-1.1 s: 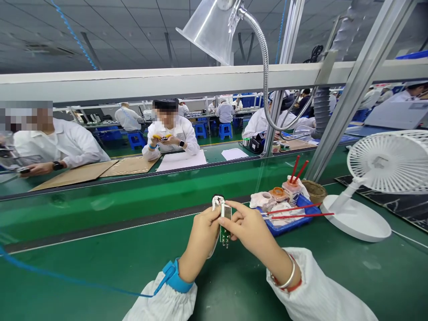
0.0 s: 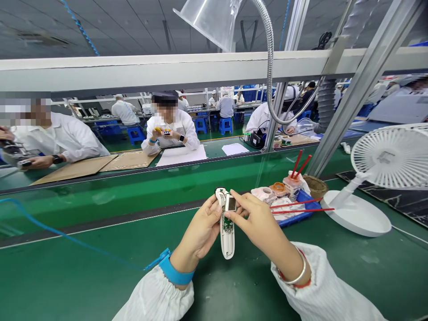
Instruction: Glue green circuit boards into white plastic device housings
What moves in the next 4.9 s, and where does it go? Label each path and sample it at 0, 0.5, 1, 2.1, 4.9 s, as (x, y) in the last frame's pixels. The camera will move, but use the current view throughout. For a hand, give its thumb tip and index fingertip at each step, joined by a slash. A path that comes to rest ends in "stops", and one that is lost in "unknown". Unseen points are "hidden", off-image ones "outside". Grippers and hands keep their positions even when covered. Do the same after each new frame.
white plastic housing with green circuit board: (227, 224) (227, 224) (223, 225) (211, 223) (198, 176)
left hand: (226, 203)/(228, 190) (225, 205)/(224, 192) (229, 209)/(223, 202) (216, 203)/(209, 206) (202, 180)/(200, 183)
right hand: (229, 211)/(227, 190) (228, 211)/(225, 191) (230, 214)/(220, 197) (211, 221)/(211, 212) (236, 237)/(235, 240)

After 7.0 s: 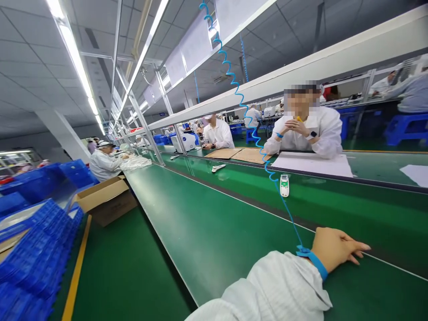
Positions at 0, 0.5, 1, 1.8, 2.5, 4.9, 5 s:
white plastic housing with green circuit board: hidden hidden hidden hidden hidden (371, 193) (367, 203)
left hand: (367, 248)/(365, 252) (350, 224)/(348, 226) (359, 227)/(360, 241) (367, 232)/(363, 246) (355, 228)/(361, 242) (372, 179)/(367, 174) (367, 188)/(366, 183)

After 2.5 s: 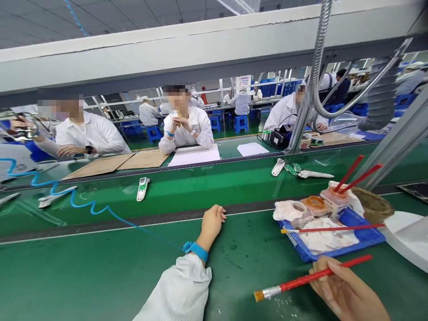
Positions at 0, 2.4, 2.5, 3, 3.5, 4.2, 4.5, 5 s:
white plastic housing with green circuit board: (278, 167) (215, 182) (206, 201) (177, 249) (183, 211) (195, 178) stops
white plastic housing with green circuit board: (314, 175) (314, 175) (314, 175) (314, 175) (314, 175) (249, 180) (227, 186) (215, 188)
long red-handled brush: (314, 276) hidden (373, 239) (336, 276) (354, 235) (398, 205) (423, 211) (414, 220)
left hand: (221, 206)/(225, 213) (216, 169)/(217, 164) (211, 180)/(214, 174) (205, 203)/(207, 188) (196, 187)/(198, 180) (247, 180)/(243, 178) (226, 179)/(222, 177) (213, 177)/(214, 177)

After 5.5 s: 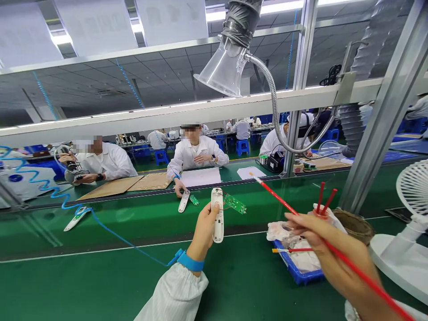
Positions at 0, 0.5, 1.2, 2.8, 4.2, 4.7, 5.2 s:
white plastic housing with green circuit board: (217, 215) (249, 245) (254, 247) (225, 224) (227, 225) (222, 206) (213, 205)
long red-handled brush: (324, 242) (269, 243) (271, 246) (309, 228) (335, 235) (310, 241) (293, 245)
left hand: (220, 203)/(223, 203) (252, 226)/(258, 222) (252, 229)/(259, 222) (227, 208)/(228, 207) (231, 211)/(232, 209) (226, 198)/(225, 200) (215, 197)/(214, 197)
right hand: (304, 234)/(291, 222) (259, 240)/(252, 239) (260, 234)/(255, 235) (369, 258)/(312, 240) (320, 215)/(302, 219) unknown

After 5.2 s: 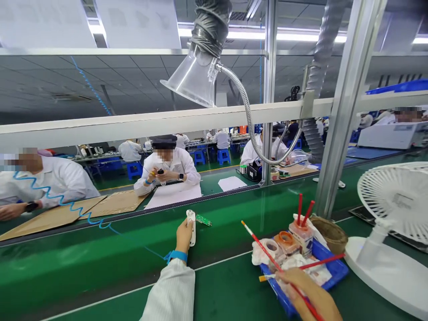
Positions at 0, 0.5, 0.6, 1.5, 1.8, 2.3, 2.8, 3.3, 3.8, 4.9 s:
white plastic housing with green circuit board: (191, 227) (193, 248) (192, 255) outside (196, 320) (206, 314) (209, 319) outside outside outside
long red-handled brush: (281, 270) (317, 264) (312, 263) (317, 266) stops
left hand: (194, 216)/(193, 216) (197, 232)/(199, 233) (198, 239)/(200, 239) outside/(176, 267) outside/(216, 288) outside/(224, 294) (214, 313)/(229, 296) outside/(192, 255) outside/(219, 273) (212, 320)/(210, 300)
right hand: (287, 283)/(281, 276) (313, 253)/(319, 267) (311, 255)/(320, 276) outside outside outside/(210, 305) outside/(213, 298) outside/(229, 263) outside/(229, 284) outside/(218, 305)

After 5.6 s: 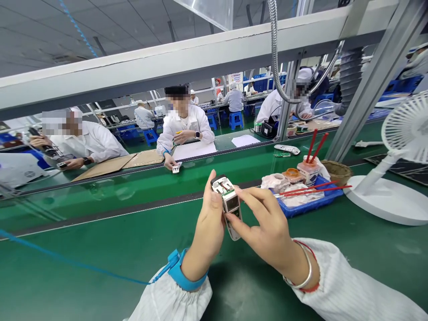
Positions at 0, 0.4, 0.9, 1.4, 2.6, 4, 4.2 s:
white plastic housing with green circuit board: (229, 207) (229, 204) (230, 204) (231, 209) (229, 208) (205, 162) (205, 162)
white plastic housing with green circuit board: (286, 149) (286, 149) (286, 149) (286, 149) (286, 149) hidden (237, 151)
long red-handled brush: (313, 191) (313, 191) (313, 191) (313, 191) (313, 191) (333, 186) (332, 174)
left hand: (214, 191)/(213, 172) (222, 198)/(238, 194) (223, 199)/(235, 199) (217, 189)/(214, 171) (233, 189)/(223, 179) unknown
right hand: (236, 209)/(235, 189) (234, 216)/(240, 198) (236, 215)/(240, 197) (237, 211)/(235, 191) (226, 204)/(223, 201) (309, 182)/(304, 192) (313, 171)/(312, 180)

